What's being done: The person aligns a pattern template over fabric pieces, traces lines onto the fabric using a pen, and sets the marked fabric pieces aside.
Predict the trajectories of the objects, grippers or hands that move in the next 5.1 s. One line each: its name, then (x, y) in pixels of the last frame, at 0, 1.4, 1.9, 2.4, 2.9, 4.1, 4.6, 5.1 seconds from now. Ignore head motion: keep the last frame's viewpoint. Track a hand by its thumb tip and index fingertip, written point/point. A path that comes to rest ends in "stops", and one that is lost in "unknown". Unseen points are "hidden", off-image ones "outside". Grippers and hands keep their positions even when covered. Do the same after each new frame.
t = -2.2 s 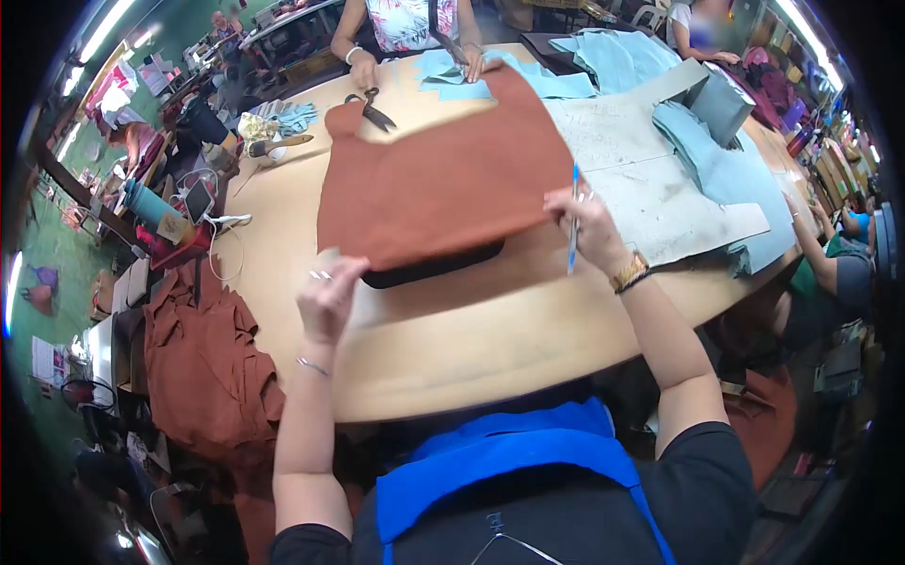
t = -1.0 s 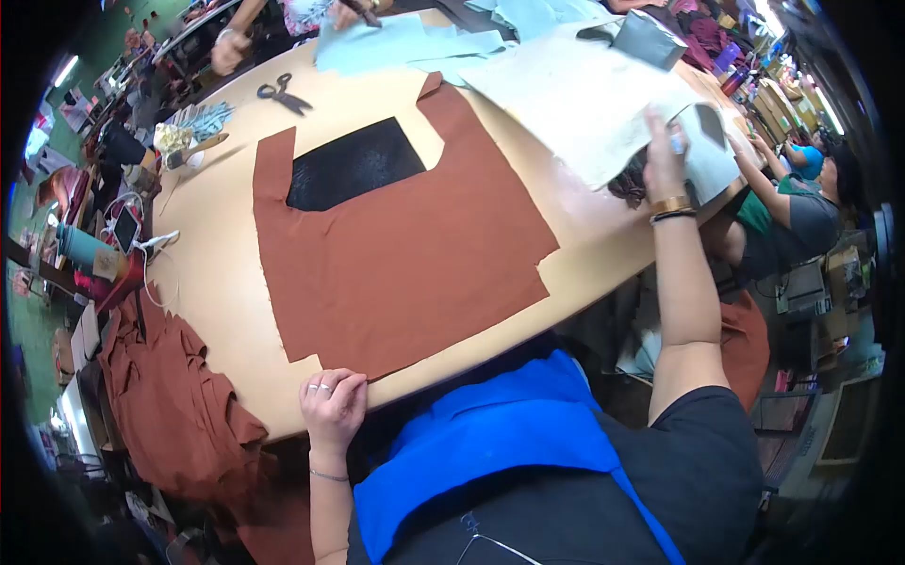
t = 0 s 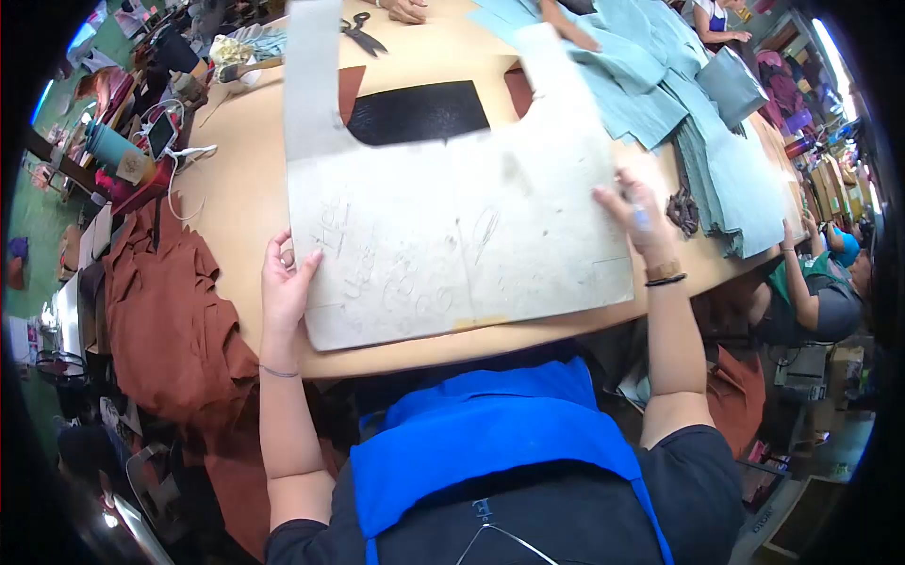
blue ballpoint pen: (638, 213) (598, 195) (607, 202) (608, 203) (603, 172) (478, 144) (424, 118) (377, 121)
left hand: (316, 252)/(293, 227) (318, 254)/(296, 233) (314, 252)/(300, 233) (313, 255)/(297, 234) (373, 193)/(361, 166) (407, 192)/(397, 172) (405, 195)/(374, 163) (404, 194)/(365, 153)
right hand: (596, 192)/(597, 169) (569, 207)/(588, 186) (583, 202)/(587, 185) (581, 200)/(588, 186) (593, 147)/(566, 148) (451, 148)/(453, 148) (393, 130)/(395, 131) (351, 137)/(353, 136)

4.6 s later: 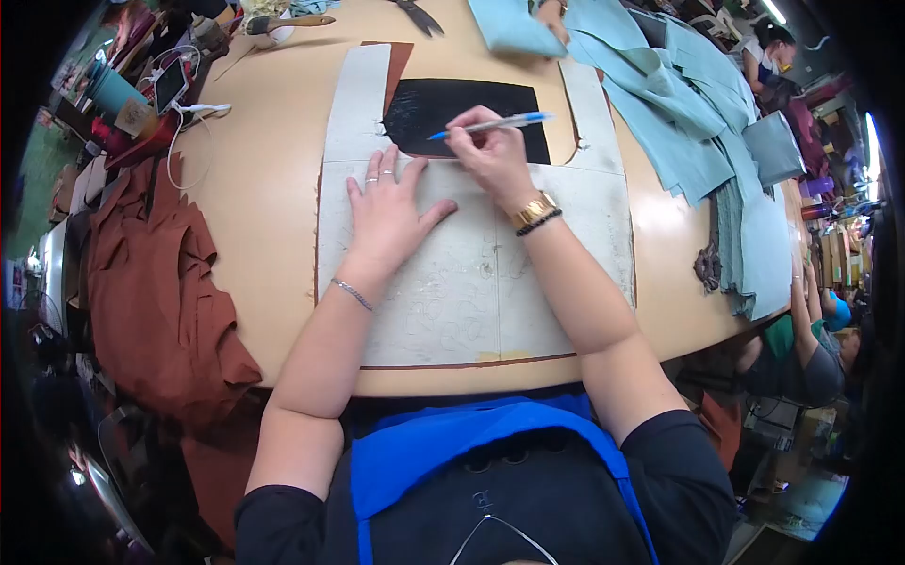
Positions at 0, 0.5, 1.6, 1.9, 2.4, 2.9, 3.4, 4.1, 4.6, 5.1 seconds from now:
blue ballpoint pen: (489, 126) (430, 115) (621, 156) (621, 157) (632, 149) (434, 115) (450, 111) (428, 120) stops
left hand: (449, 206)/(419, 163) (448, 205)/(410, 149) (399, 166)/(398, 162) (398, 166)/(397, 162) (387, 162)/(368, 135) (392, 164)/(346, 129) (317, 130)/(327, 126) (285, 153)/(337, 171) stops
right hand: (451, 131)/(452, 132) (397, 127)/(399, 126) (597, 151)/(597, 154) (598, 151)/(598, 153) (606, 136)/(604, 133) (404, 128)/(407, 126) (413, 114)/(413, 116) (398, 132)/(398, 131) stops

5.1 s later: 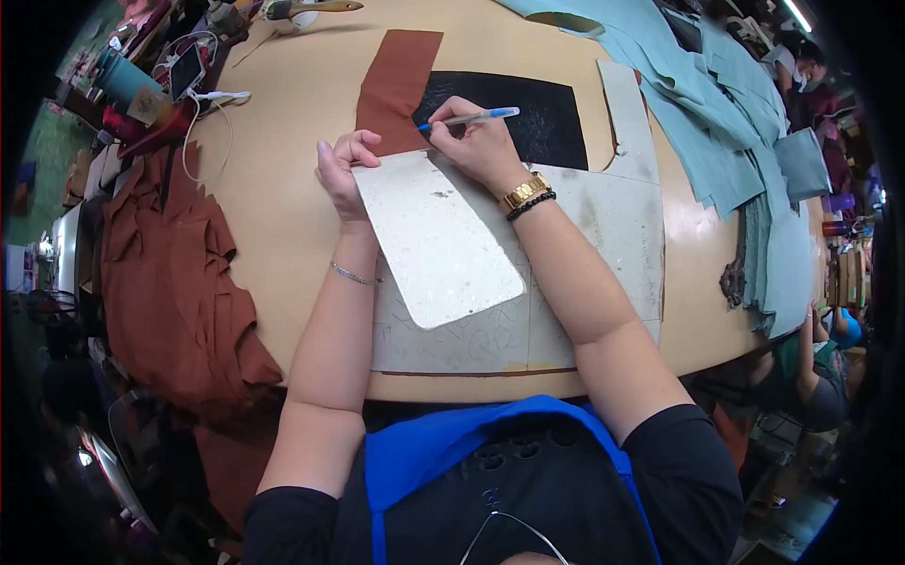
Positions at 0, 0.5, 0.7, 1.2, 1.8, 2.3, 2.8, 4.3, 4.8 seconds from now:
rust-brown fabric piece: (394, 96) (394, 96) (394, 96) (394, 96) (507, 276) (214, 373) (261, 520) stops
rust-brown fabric piece: hidden hidden hidden hidden hidden hidden hidden (520, 269) (605, 384)
white cardboard pattern template: (523, 274) (519, 264) (527, 268) (533, 282) (712, 195) (738, 227) stops
blue ballpoint pen: (467, 119) (611, 193) (665, 278) (698, 281) (675, 277) (653, 274) (640, 276) (629, 326) (745, 371)
left hand: (315, 143)/(369, 166) (318, 140)/(374, 145) (342, 133)/(347, 119) (395, 162)/(340, 144) (409, 210)/(357, 180) (133, 384)/(133, 371) (211, 504)/(204, 516) (471, 360)/(458, 347) (313, 398)/(340, 384)
right hand: (435, 127)/(437, 127) (588, 158)/(573, 152) (653, 266)/(661, 253) (688, 264)/(687, 246) (789, 310)/(791, 301) (635, 265)/(642, 235) (621, 269)/(629, 239) (592, 341)/(615, 299) (727, 349)/(732, 340)

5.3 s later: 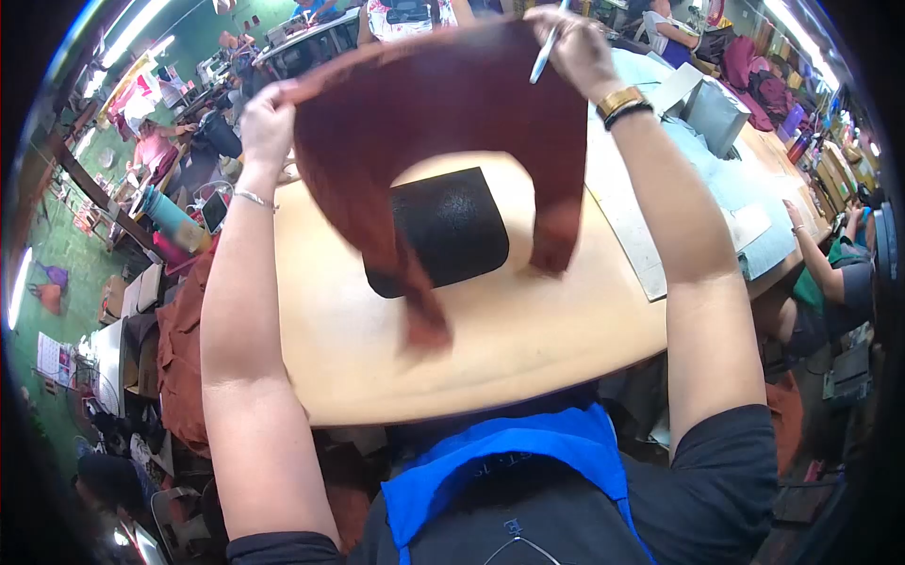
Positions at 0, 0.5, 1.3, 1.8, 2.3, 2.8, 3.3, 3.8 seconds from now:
rust-brown fabric piece: (445, 99) (449, 201) (472, 301) (469, 309) (460, 323) (429, 391) stops
white cardboard pattern template: (636, 212) (636, 212) (655, 201) (658, 171) (603, 172) (504, 242) (475, 303) (471, 308)
blue ballpoint pen: (549, 42) (585, 221) (714, 274) (709, 260) (700, 240) (681, 202) (607, 272) (604, 270)
left hand: (284, 100)/(294, 84) (364, 282)/(375, 259) (394, 392)/(403, 376) (395, 385)/(373, 360) (364, 365)/(353, 372) (356, 282)/(372, 264) (361, 327)/(351, 319) (360, 341)/(346, 326)
right hand: (535, 28)/(536, 25) (572, 211)/(565, 204) (708, 257)/(717, 265) (725, 176)/(728, 167) (701, 88)/(682, 63) (620, 162)/(602, 141) (580, 262)/(585, 242) (577, 269)/(591, 241)

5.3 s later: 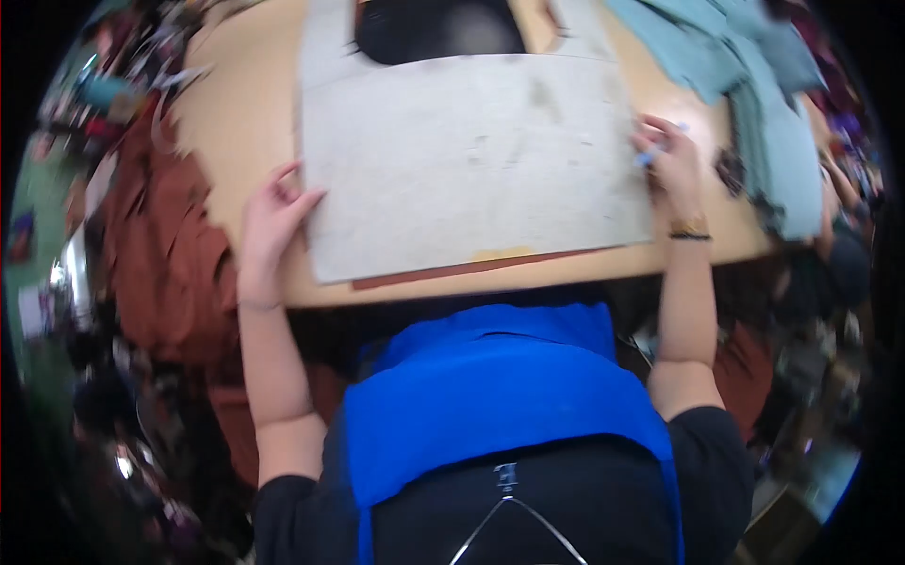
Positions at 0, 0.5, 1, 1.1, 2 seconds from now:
blue ballpoint pen: (659, 147) (666, 150) (658, 100) (629, 82) (523, 54)
left hand: (320, 193)/(301, 166) (320, 194)/(300, 166) (401, 116)/(390, 85) (438, 96)/(432, 62) (445, 100)/(430, 69)
right hand: (632, 134)/(639, 119) (638, 138)/(645, 121) (666, 70)/(624, 65) (620, 50)/(587, 51) (488, 57)/(494, 60)

